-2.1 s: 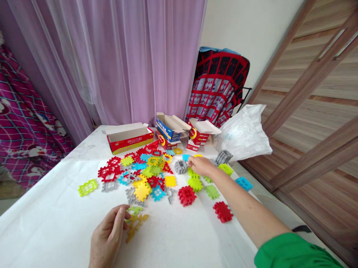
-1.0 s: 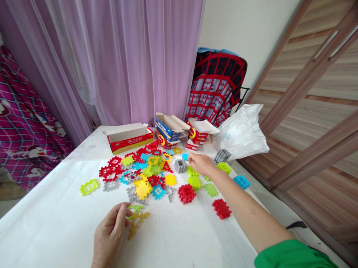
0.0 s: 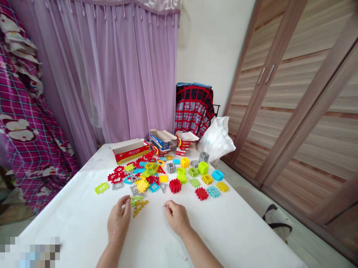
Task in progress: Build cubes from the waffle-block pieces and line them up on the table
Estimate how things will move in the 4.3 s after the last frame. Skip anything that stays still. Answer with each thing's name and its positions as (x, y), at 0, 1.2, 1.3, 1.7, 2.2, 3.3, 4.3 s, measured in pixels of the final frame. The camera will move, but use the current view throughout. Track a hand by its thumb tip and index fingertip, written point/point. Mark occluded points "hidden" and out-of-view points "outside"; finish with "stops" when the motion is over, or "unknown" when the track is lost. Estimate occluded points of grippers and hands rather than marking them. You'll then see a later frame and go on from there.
gray square waffle piece: (117, 185) (117, 185) (117, 185) (117, 185) (117, 185) (116, 191) (135, 194)
left hand: (128, 201)/(129, 199) (139, 212)/(132, 198) (139, 207)/(132, 195) (133, 192)/(130, 183) (137, 196)/(139, 194) (118, 193)/(118, 189) (137, 187)/(136, 192)
right hand: (168, 209)/(163, 209) (170, 212)/(165, 212) (170, 212)/(165, 213) (162, 208)/(156, 207) (158, 206)/(154, 208) (157, 210)/(153, 213) (158, 207)/(155, 202)

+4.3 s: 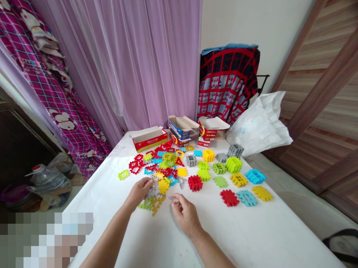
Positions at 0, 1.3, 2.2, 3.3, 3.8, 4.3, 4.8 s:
gray square waffle piece: (152, 186) (168, 200) (168, 208) (191, 158) stops
left hand: (153, 179)/(153, 183) (161, 195)/(161, 194) (164, 199)/(163, 196) (144, 189)/(143, 186) stops
right hand: (174, 204)/(171, 198) (172, 208)/(171, 194) (174, 215)/(170, 196) (196, 162)/(192, 154) (196, 162)/(191, 155) (196, 162)/(191, 155) (192, 163)/(190, 162)

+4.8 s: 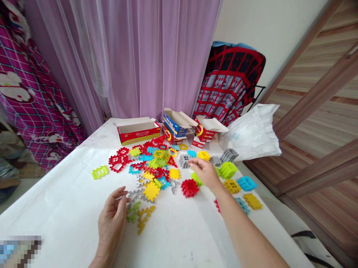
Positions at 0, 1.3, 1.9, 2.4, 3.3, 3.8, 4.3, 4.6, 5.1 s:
pale blue solid waffle piece: hidden hidden hidden hidden hidden (165, 150) (167, 155) (164, 158) (161, 158)
yellow openwork waffle piece: hidden hidden (172, 152) (172, 152) (174, 152) (165, 159) (163, 161) (162, 163) (159, 166)
left hand: (127, 194)/(124, 189) (141, 178)/(141, 170) (157, 149)/(154, 143) (155, 155)/(153, 152) (174, 155)/(174, 149) (166, 162)/(163, 158) (170, 159)/(169, 153) (167, 158)/(166, 154) (163, 151)/(159, 152)
right hand: (189, 165)/(186, 163) (171, 207)/(165, 206) (173, 200)/(167, 202) (172, 199)/(168, 203) (170, 203)/(165, 204) (171, 203)/(165, 204) (172, 203)/(165, 204) (172, 202)/(166, 204) (171, 201)/(167, 199)

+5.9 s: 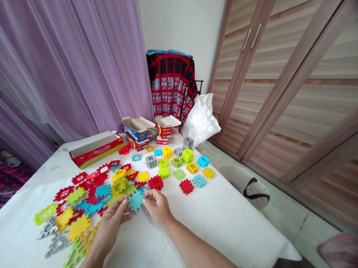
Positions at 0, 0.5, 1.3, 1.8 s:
pale blue solid waffle piece: (136, 200) (134, 203) (135, 210) (164, 203)
left hand: (129, 201)/(129, 198) (127, 203)/(126, 200) (129, 206)/(132, 203) (133, 210)/(139, 203)
right hand: (142, 201)/(144, 199) (137, 214)/(139, 198) (139, 219)/(137, 196) (166, 212)/(167, 196)

